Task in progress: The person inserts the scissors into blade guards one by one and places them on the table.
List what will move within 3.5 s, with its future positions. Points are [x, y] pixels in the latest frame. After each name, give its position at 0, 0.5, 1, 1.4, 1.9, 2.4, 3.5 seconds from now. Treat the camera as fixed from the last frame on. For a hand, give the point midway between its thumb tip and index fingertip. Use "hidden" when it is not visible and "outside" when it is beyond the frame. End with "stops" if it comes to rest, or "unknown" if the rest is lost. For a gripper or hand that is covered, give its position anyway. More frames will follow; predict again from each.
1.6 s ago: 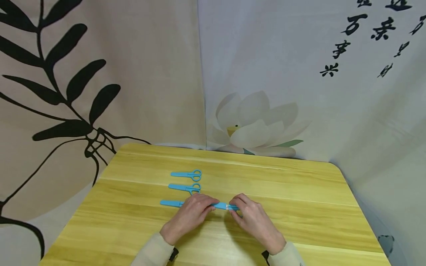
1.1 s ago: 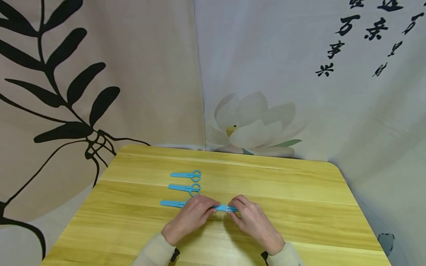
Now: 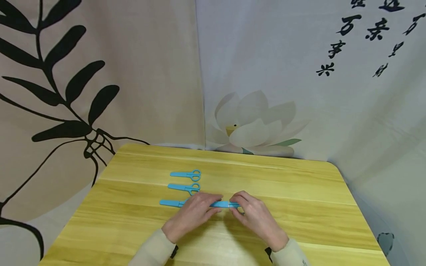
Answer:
blue-handled scissors: [234, 205] [235, 206] [231, 208] [229, 208] [225, 211] [221, 209] [182, 222]
blue plastic blade guard: [220, 204] [220, 205] [218, 207] [218, 207] [215, 211] [209, 208] [171, 219]
left hand: [218, 205] [213, 207] [212, 208] [212, 208] [212, 212] [204, 208] [168, 220]
right hand: [227, 206] [228, 207] [225, 209] [224, 209] [220, 211] [219, 206] [232, 204]

